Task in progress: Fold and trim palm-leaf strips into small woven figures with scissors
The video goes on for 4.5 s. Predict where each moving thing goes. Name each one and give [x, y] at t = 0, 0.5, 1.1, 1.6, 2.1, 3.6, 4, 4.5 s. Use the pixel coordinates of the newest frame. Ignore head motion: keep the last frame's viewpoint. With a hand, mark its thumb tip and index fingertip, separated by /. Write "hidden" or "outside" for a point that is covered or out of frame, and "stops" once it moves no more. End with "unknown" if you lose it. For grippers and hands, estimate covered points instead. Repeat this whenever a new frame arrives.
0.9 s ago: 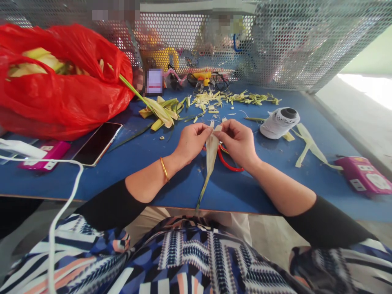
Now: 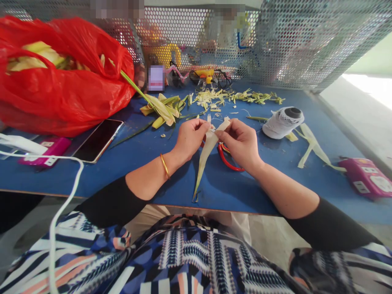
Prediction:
left hand: [209, 125]/[211, 130] [221, 121]/[216, 134] [217, 127]/[214, 137] [215, 127]/[212, 135] [218, 125]/[213, 131] [205, 118]/[205, 128] [201, 119]/[202, 126] [199, 119]/[205, 124]
right hand: [216, 132]/[220, 136] [221, 127]/[225, 133] [215, 134]/[223, 137] [215, 135]/[219, 138] [209, 135]/[216, 138] [207, 141]/[214, 141] [208, 136]/[216, 139] [217, 132]/[222, 136]

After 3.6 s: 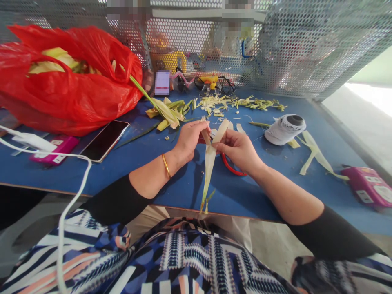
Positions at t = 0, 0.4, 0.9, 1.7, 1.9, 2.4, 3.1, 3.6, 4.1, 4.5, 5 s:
pale palm-leaf strip: [209, 158] [209, 156] [213, 151] [214, 146] [213, 145] [214, 141] [213, 141] [219, 131] [213, 126] [203, 129] [204, 123]
pale palm-leaf strip: hidden hidden hidden hidden hidden hidden hidden [238, 141] [232, 152] hidden hidden
left hand: [209, 123]/[209, 132] [205, 123]/[206, 130] [203, 123]/[209, 128] [224, 131]/[219, 134] [222, 129]/[216, 134] [223, 126]/[214, 132] [217, 124]/[212, 132] [220, 132]/[218, 139] [213, 130]/[212, 135] [209, 126]/[206, 133] [206, 124]/[204, 130]
right hand: [211, 145]/[218, 145] [212, 140]/[219, 143] [220, 137]/[225, 140] [222, 133]/[228, 138] [225, 136]/[227, 140] [217, 134]/[223, 140] [222, 132]/[226, 138] [225, 131]/[229, 137] [223, 147]/[225, 150] [233, 152]/[237, 154] [273, 131]/[275, 135]

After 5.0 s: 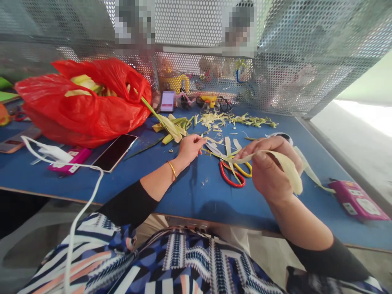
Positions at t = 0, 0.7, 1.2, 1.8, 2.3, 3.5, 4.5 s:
red and yellow handled scissors: [229, 166] [229, 166] [229, 166] [229, 166] [229, 166] [228, 166] [241, 168]
pale palm-leaf strip: [204, 139] [200, 136] [200, 136] [189, 119] [200, 125] [203, 148] [198, 145]
pale palm-leaf strip: [265, 153] [266, 173] [227, 172] [211, 172] [203, 169] stops
left hand: [206, 140]/[204, 145] [201, 137]/[199, 142] [199, 136]/[198, 141] [189, 119]/[188, 124] [197, 127]/[196, 132] [210, 145]/[211, 149] [208, 141]/[212, 144]
right hand: [255, 153]/[257, 156] [261, 169]/[267, 168] unknown

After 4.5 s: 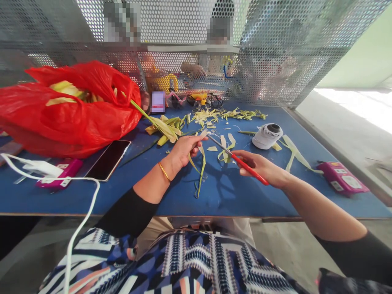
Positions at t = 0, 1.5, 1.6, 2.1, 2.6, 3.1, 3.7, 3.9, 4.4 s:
red and yellow handled scissors: [239, 161] [236, 162] [235, 168] [236, 187] [231, 186] stops
pale palm-leaf strip: [195, 143] [191, 138] [186, 134] [184, 136] [185, 134] [189, 141] [197, 139] [199, 140] [204, 143]
pale palm-leaf strip: [203, 166] [203, 166] [203, 166] [203, 166] [203, 166] [208, 153] [204, 147] [206, 146] [209, 146]
left hand: [204, 138]/[208, 140] [197, 132]/[200, 137] [191, 126]/[193, 132] [191, 115]/[190, 124] [191, 126]/[191, 131] [195, 131]/[197, 134] [201, 131]/[202, 134] [204, 132]/[203, 135] [209, 137]/[210, 139]
right hand: [232, 172]/[226, 157] [228, 168]/[229, 154] [229, 175]/[230, 158] [238, 191]/[239, 175] [223, 174]/[227, 166] [205, 143]/[206, 147] [202, 137]/[206, 141] [204, 135]/[208, 140] [208, 132]/[209, 136]

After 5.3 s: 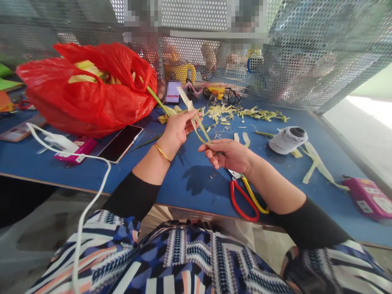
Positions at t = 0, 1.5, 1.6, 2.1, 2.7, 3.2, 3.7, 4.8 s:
red and yellow handled scissors: [241, 187] [241, 187] [241, 187] [241, 187] [241, 187] [241, 187] [240, 187] [237, 165]
pale palm-leaf strip: [193, 121] [183, 124] [181, 124] [183, 124] [183, 126] [177, 120] [173, 114] [175, 111]
pale palm-leaf strip: [198, 121] [187, 128] [186, 128] [188, 134] [196, 122] [189, 118] [185, 115] [185, 113]
left hand: [196, 111]/[198, 112] [182, 106]/[184, 104] [180, 106]/[182, 104] [184, 114]/[186, 113] [184, 111]/[186, 111] [181, 105]/[182, 107] [175, 103]/[177, 104] [175, 100]/[178, 105]
right hand: [205, 147]/[200, 150] [196, 157]/[193, 164] [197, 155]/[194, 162] [201, 159]/[203, 164] [226, 132]/[221, 141] [245, 175]/[245, 172] [253, 207]/[242, 180] [237, 154]/[223, 161]

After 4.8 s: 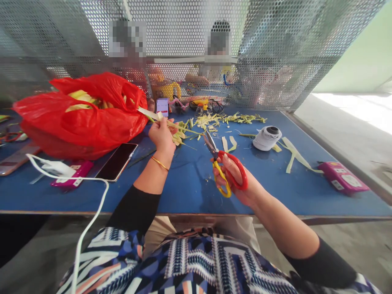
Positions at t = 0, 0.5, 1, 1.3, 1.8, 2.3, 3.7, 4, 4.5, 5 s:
red and yellow handled scissors: [221, 163] [219, 160] [246, 147] [258, 162] [270, 178] [256, 172] stops
pale palm-leaf strip: [167, 126] [166, 126] [171, 130] [183, 137] [202, 152] [206, 149] [227, 145] [230, 139] [224, 145] [215, 145]
pale palm-leaf strip: [175, 126] [174, 125] [176, 127] [188, 134] [204, 150] [208, 151] [227, 138] [234, 134] [226, 140] [217, 142]
left hand: [165, 116]/[168, 120] [165, 118]/[168, 120] [171, 120]/[173, 121] [186, 126]/[189, 127] [209, 143]/[211, 146] [213, 143]/[216, 148] [226, 157]/[229, 159] [223, 151]/[228, 160] [221, 149]/[228, 153] [216, 146]/[219, 151]
right hand: [222, 154]/[213, 163] [215, 154]/[214, 165] [246, 142]/[233, 145] [252, 167]/[256, 159] [262, 186]/[267, 173] [253, 172]/[256, 173] [233, 127]/[236, 132] [239, 123]/[243, 128] [227, 129]/[231, 135] [218, 138]/[226, 134]

